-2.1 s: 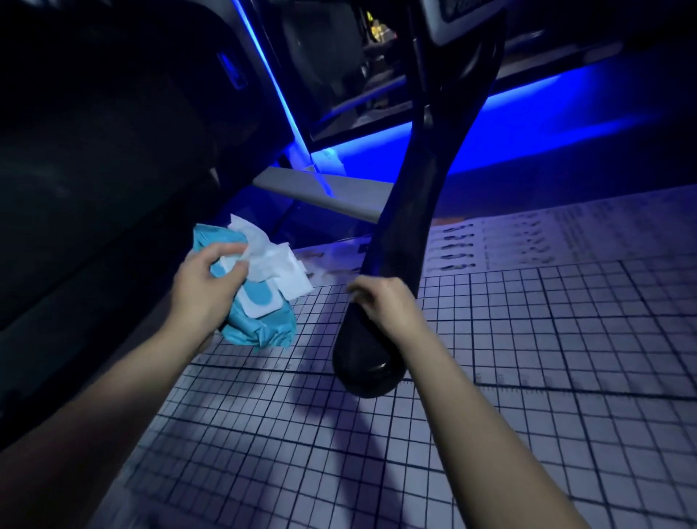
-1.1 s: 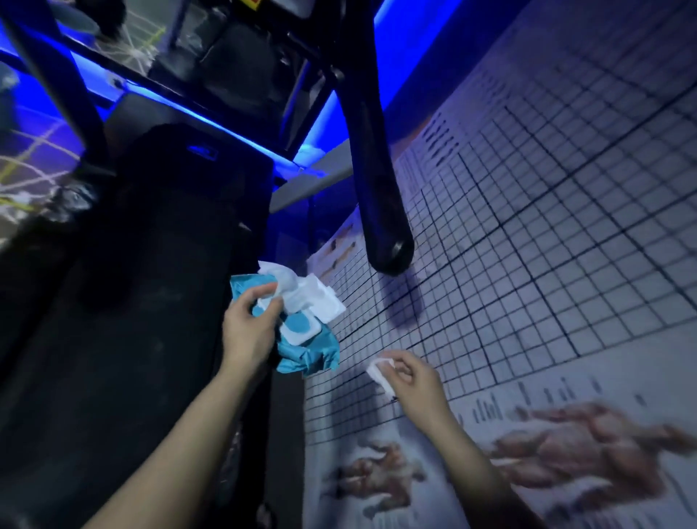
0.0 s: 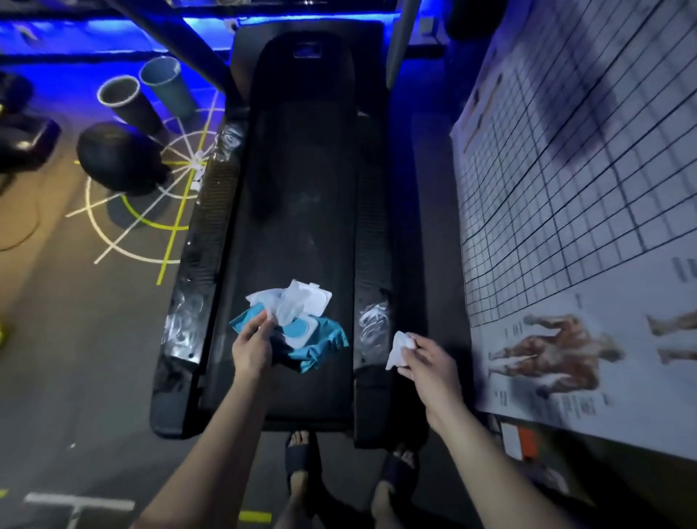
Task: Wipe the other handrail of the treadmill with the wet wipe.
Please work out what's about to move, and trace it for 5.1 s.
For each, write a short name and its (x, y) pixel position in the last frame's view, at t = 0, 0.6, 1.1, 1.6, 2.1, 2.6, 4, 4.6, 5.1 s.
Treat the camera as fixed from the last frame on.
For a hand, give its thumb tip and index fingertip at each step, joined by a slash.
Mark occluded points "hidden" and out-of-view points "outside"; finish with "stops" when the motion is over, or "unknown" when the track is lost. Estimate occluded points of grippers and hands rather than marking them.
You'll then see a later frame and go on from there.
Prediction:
teal wet wipe pack with white flip lid: (295, 329) (325, 307) (348, 283) (346, 288) (347, 295) (338, 290) (344, 294) stops
white wet wipe: (400, 349) (371, 309) (387, 283) (387, 303) (385, 304) (383, 317) (383, 306) (378, 317) (378, 347)
left hand: (275, 319)/(272, 312) (315, 297)/(315, 296) (338, 278)/(339, 274) (336, 283)/(336, 278) (338, 290)/(338, 285) (327, 289)/(328, 281) (334, 289)/(332, 284) stops
right hand: (406, 350)/(404, 336) (375, 310)/(376, 301) (390, 282)/(388, 277) (386, 300)/(384, 297) (385, 303)/(384, 297) (381, 315)/(378, 312) (386, 305)/(383, 302) (380, 314)/(376, 311) (381, 346)/(375, 345)

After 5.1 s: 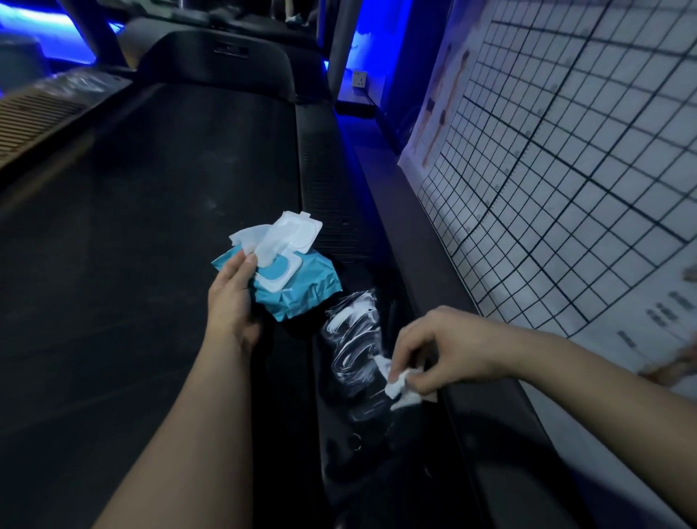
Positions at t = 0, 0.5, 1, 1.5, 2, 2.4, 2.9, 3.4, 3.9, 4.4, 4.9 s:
white wet wipe: (401, 385) (410, 323) (397, 388) (384, 391) (384, 397) (393, 299) (374, 288) (368, 318) (362, 302) (355, 274) (360, 361)
right hand: (409, 381)/(391, 378) (412, 341)/(398, 323) (410, 394)/(388, 385) (381, 396)/(383, 388) (389, 403)/(375, 390) (400, 306)/(391, 302) (381, 291)/(368, 280) (377, 320)/(359, 319) (377, 302)/(360, 301) (370, 283)/(352, 269) (375, 358)/(359, 362)

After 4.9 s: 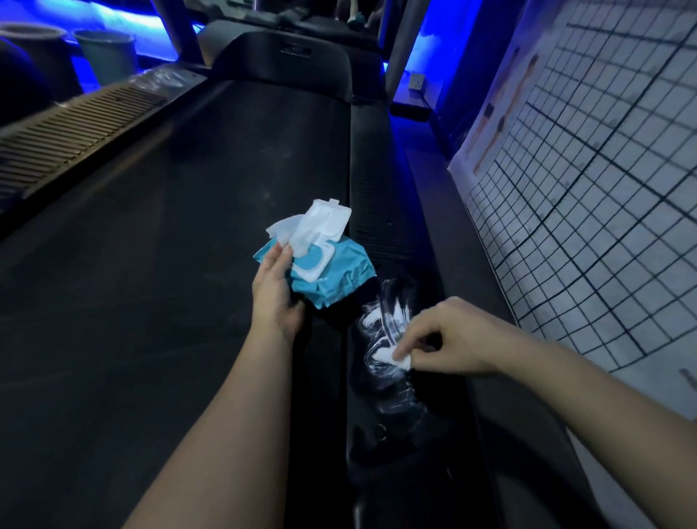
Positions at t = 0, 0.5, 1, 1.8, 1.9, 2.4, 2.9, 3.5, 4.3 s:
white wet wipe: (393, 357) (384, 307) (404, 297) (399, 300) (395, 295) (388, 363) (367, 316) (376, 296) (375, 316)
right hand: (408, 357)/(392, 358) (384, 312)/(379, 311) (412, 285)/(398, 276) (413, 299)/(401, 296) (409, 294)/(395, 291) (406, 364)/(392, 361) (380, 318)/(366, 315) (392, 295)/(377, 294) (382, 300)/(367, 302)

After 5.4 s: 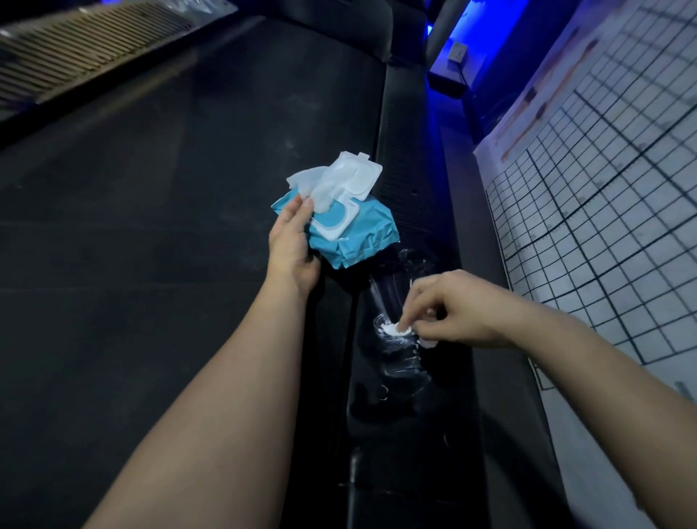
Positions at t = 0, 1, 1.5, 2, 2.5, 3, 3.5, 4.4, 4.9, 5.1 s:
teal wet wipe pack with white flip lid: (342, 221) (343, 219) (342, 221) (343, 220) (341, 218) (342, 219) (168, 133) (13, 46) (317, 156) (346, 183)
white wet wipe: (403, 330) (396, 300) (429, 318) (402, 372) (424, 363) (418, 291) (305, 222) hidden hidden hidden
white wet wipe: hidden hidden hidden hidden hidden hidden hidden hidden (345, 99) (398, 144)
left hand: (317, 207)/(313, 199) (319, 207)/(316, 198) (319, 209)/(316, 198) (319, 209)/(316, 198) (318, 208)/(314, 198) (320, 207)/(316, 196) (123, 107)/(111, 93) outside (315, 84)/(323, 79) (356, 113)/(364, 113)
right hand: (413, 328)/(396, 332) (408, 298)/(390, 298) (444, 315)/(426, 310) (425, 371)/(403, 369) (434, 367)/(423, 357) (430, 286)/(438, 300) (316, 215)/(313, 225) outside (322, 97)/(323, 71) (394, 141)/(393, 132)

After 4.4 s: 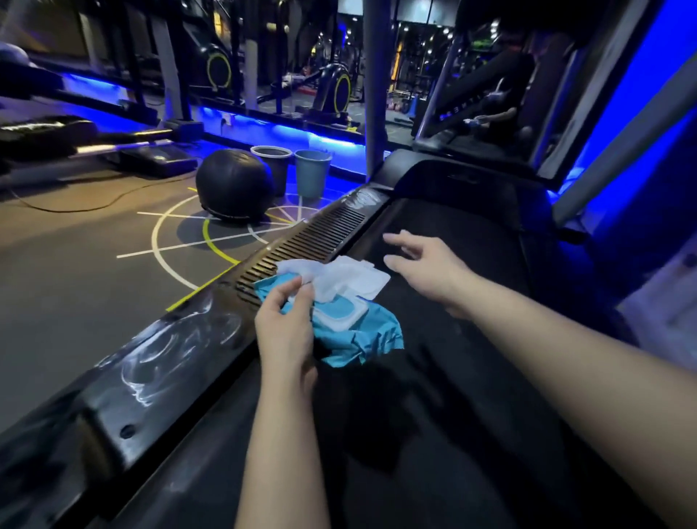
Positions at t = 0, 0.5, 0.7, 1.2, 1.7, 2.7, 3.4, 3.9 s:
teal wet wipe pack with white flip lid: (339, 316) (595, 437) (626, 466) (506, 441) (498, 452) (513, 466) (511, 467) (504, 456)
white wet wipe: hidden (619, 382) (695, 440) outside outside outside outside outside
left hand: (311, 286)/(309, 280) (588, 367)/(601, 367) (631, 394)/(641, 395) (495, 404)/(490, 392) (482, 405)/(497, 395) (507, 425)/(502, 403) (503, 424)/(500, 404) (495, 423)/(486, 399)
right hand: (385, 259)/(380, 236) (595, 379)/(590, 351) (689, 435)/(686, 425) outside outside/(632, 505) outside outside outside

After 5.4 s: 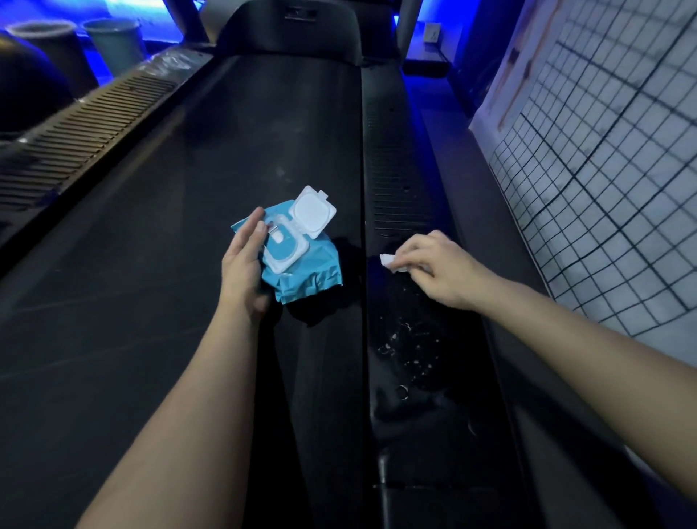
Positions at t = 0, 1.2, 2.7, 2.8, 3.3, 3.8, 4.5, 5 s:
teal wet wipe pack with white flip lid: (293, 249) (295, 251) (304, 254) (303, 254) (305, 256) (306, 257) (304, 256) (282, 214)
white wet wipe: (393, 263) (393, 277) (396, 379) (406, 349) (403, 369) (471, 312) (382, 362) (360, 185)
left hand: (271, 229)/(268, 214) (272, 230)/(270, 215) (282, 230)/(282, 215) (280, 231)/(281, 216) (283, 231)/(282, 216) (285, 230)/(284, 216) (283, 231)/(281, 217) (261, 191)/(252, 179)
right hand: (411, 269)/(390, 271) (418, 285)/(395, 281) (407, 380)/(392, 371) (412, 349)/(401, 334) (407, 356)/(386, 356) (472, 308)/(462, 305) (383, 356)/(374, 353) (361, 164)/(360, 174)

